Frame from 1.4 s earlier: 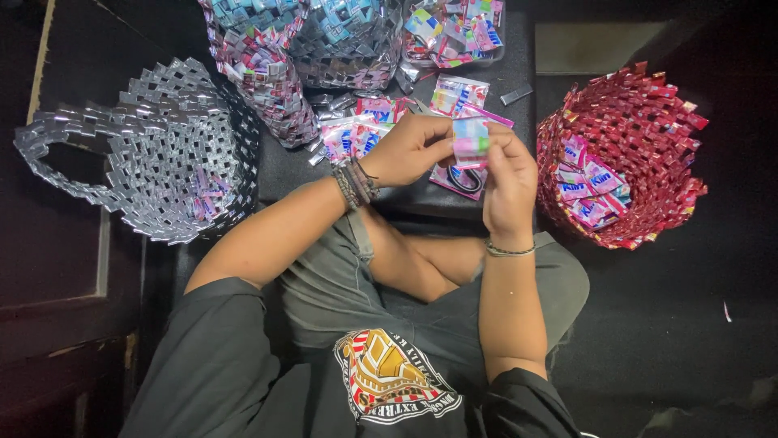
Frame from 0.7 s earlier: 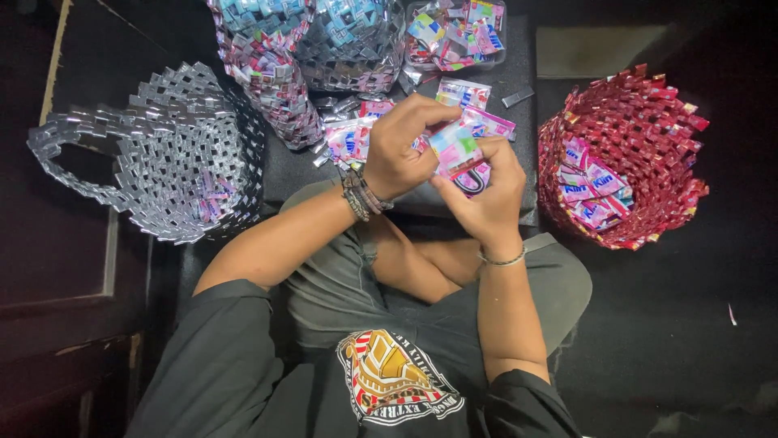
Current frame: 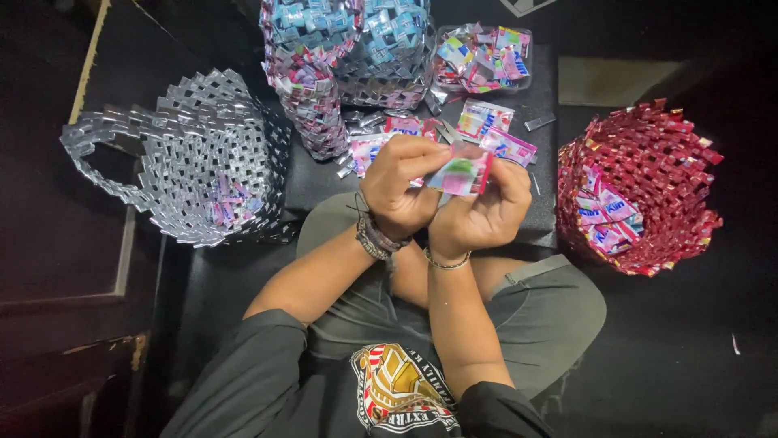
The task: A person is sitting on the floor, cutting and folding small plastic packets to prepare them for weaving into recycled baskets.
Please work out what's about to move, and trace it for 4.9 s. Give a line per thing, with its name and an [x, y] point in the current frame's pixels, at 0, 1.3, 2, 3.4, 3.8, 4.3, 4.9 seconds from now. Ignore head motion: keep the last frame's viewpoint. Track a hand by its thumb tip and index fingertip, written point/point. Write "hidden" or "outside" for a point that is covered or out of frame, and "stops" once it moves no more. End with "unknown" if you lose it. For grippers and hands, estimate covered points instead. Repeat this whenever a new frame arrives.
small pink and pale blue plastic packet piece: [461, 173] [448, 202] [469, 173] [472, 163] [476, 164] [475, 166] [481, 163]
left hand: [444, 156]/[451, 155] [440, 204]/[429, 192] [461, 173]/[445, 173] [477, 164]/[478, 158] [464, 157]/[472, 159] [475, 167]/[479, 163] [471, 160]/[480, 157]
right hand: [478, 172]/[494, 158] [446, 214]/[474, 209] [472, 185]/[480, 193] [487, 162]/[489, 159] [494, 163]/[491, 164] [483, 168]/[486, 165] [489, 170]/[493, 166]

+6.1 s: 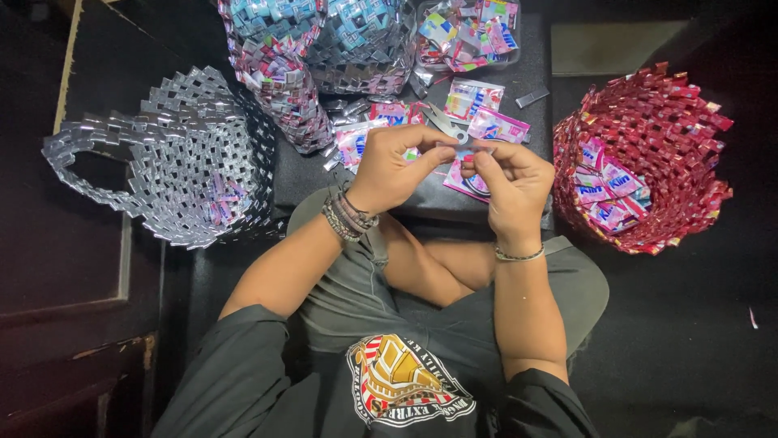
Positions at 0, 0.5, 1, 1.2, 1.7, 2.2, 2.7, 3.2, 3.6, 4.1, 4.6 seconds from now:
left hand: [450, 150]/[456, 145] [445, 145]/[460, 139] [456, 159]/[465, 147] [447, 157]/[463, 151] [443, 158]/[459, 157] [448, 155]/[466, 153] [448, 160]/[454, 164] [452, 163]/[453, 160] [450, 153]/[449, 175] [446, 142]/[449, 163] [450, 152]/[457, 157]
right hand: [480, 154]/[479, 142] [484, 149]/[477, 137] [472, 163]/[472, 146] [480, 165]/[476, 149] [481, 168]/[472, 160] [483, 169]/[472, 170] [486, 165]/[464, 160] [468, 153]/[465, 155] [471, 151]/[469, 154] [478, 146]/[478, 150] [471, 151]/[471, 152]

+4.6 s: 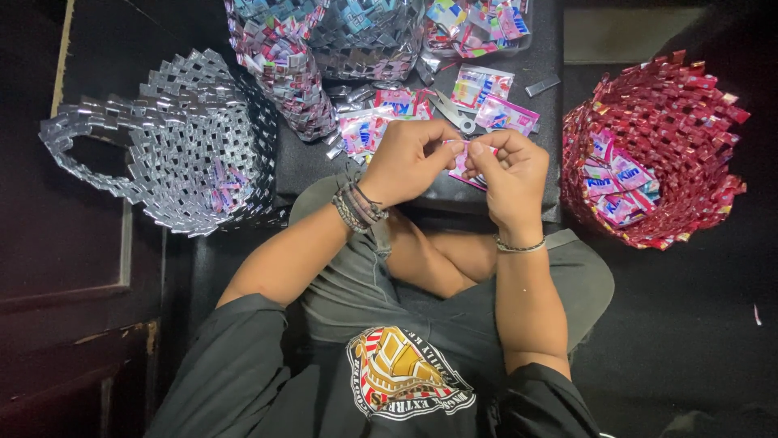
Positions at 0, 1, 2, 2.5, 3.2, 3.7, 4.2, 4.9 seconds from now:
small pink and pale blue plastic packet piece: [466, 145] [464, 131] [457, 129] [448, 117] [469, 133] [462, 145] [459, 125] [379, 119]
left hand: [454, 144]/[462, 149] [451, 149]/[455, 137] [444, 142]/[442, 150] [440, 130]/[439, 135] [455, 134]/[465, 101] [449, 128]/[440, 137] [431, 119]/[417, 114] [357, 112]/[340, 109]
right hand: [476, 144]/[476, 145] [484, 139]/[485, 125] [460, 147]/[474, 115] [459, 138]/[458, 126] [474, 150]/[476, 156] [444, 181]/[467, 174] [478, 130]/[507, 117] [402, 118]/[414, 105]

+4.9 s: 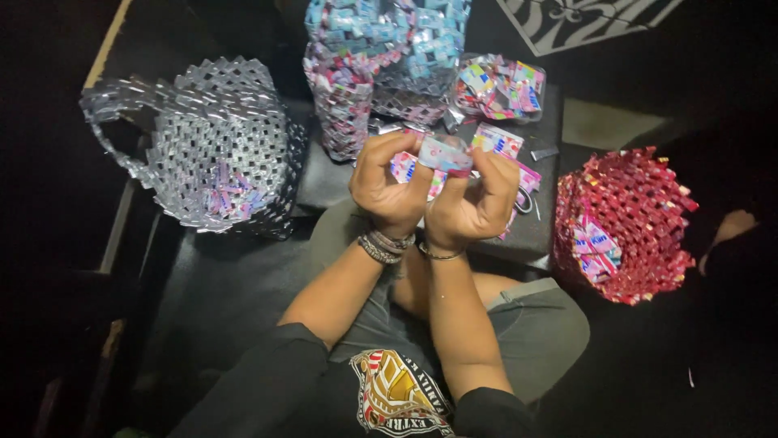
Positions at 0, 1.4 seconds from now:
small pink and pale blue plastic packet piece: [445, 155] [354, 143]
left hand: [430, 145]/[416, 139] [342, 155]/[342, 140]
right hand: [461, 158]/[475, 149] [370, 149]/[367, 136]

